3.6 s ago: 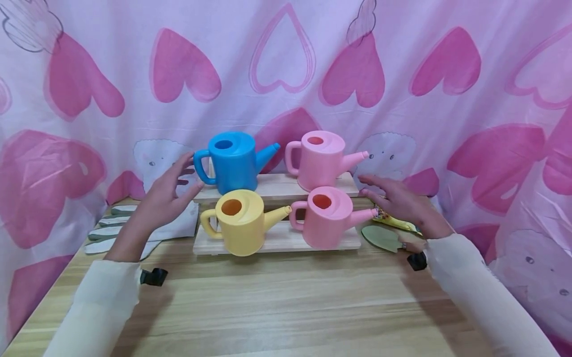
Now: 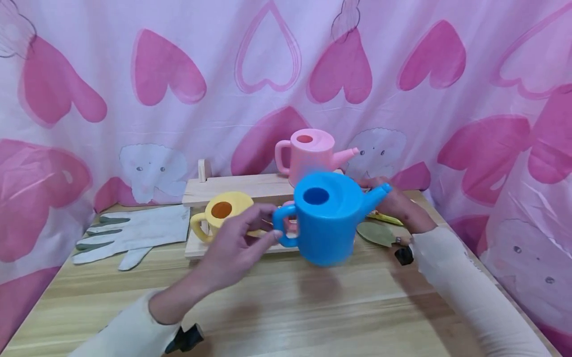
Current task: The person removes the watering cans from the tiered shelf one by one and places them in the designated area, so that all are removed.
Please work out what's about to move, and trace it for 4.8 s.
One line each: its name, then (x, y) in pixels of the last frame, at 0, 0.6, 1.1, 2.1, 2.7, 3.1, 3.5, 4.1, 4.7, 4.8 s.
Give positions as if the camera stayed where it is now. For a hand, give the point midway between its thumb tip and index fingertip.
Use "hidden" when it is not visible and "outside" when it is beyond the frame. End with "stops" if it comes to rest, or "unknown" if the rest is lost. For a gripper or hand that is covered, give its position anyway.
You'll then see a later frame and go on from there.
blue watering can: (327, 218) (360, 249) (363, 260) stops
left hand: (283, 226) (329, 263) (335, 279) (340, 282) (335, 273) (315, 216) (288, 161) (289, 144) stops

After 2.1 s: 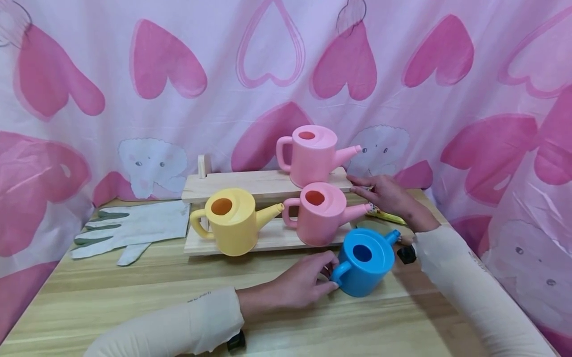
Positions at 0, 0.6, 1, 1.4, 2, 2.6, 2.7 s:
left hand: (341, 282) (336, 272) (316, 215) (290, 158) (291, 140) stops

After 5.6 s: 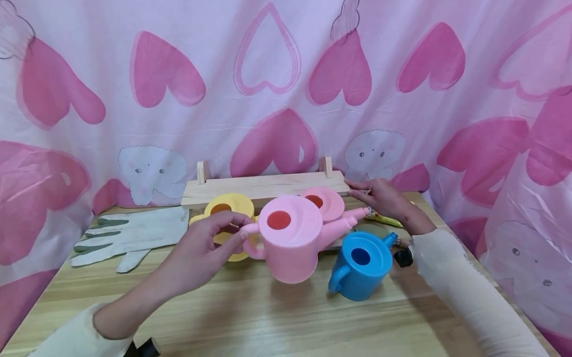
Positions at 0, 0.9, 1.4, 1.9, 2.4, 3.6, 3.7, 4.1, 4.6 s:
light pink watering can: (291, 239) (293, 262) (292, 264) stops
yellow watering can: (231, 214) (231, 214) (231, 214) (231, 214) (231, 214) (231, 214) (231, 214) (229, 226) (229, 226)
left hand: (254, 234) (261, 262) (262, 266) (265, 273) (265, 273) (197, 223) stops

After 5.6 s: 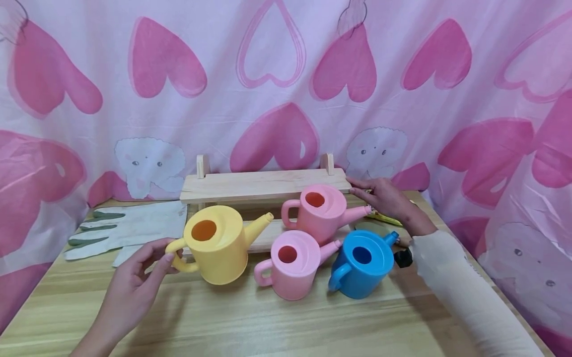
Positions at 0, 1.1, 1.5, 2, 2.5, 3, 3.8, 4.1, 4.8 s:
yellow watering can: (217, 245) (224, 267) stops
left hand: (175, 248) (184, 279) (186, 281) (188, 281) (184, 264) (218, 224) (279, 199) (292, 200) (296, 212)

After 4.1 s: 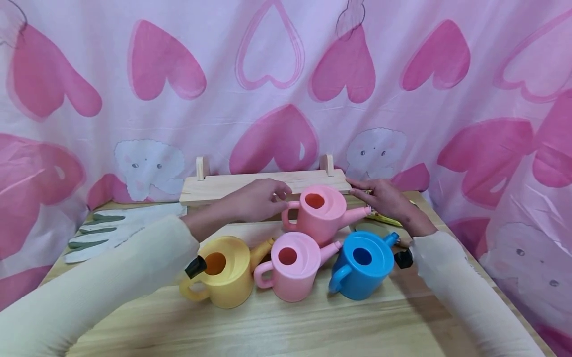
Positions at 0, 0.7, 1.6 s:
left hand: (291, 202) (296, 213) (293, 209)

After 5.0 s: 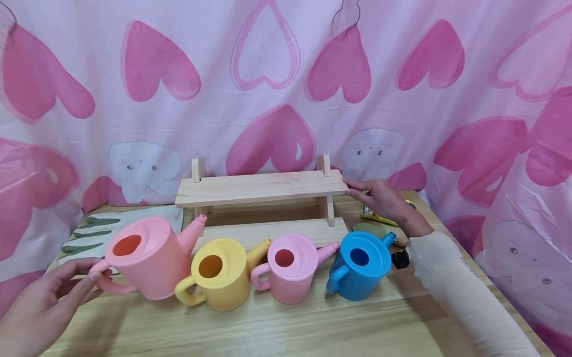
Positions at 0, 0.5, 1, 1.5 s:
salmon pink watering can: (149, 258) (146, 269) (155, 277) (159, 278)
left hand: (104, 272) (100, 289) (113, 298) (117, 300)

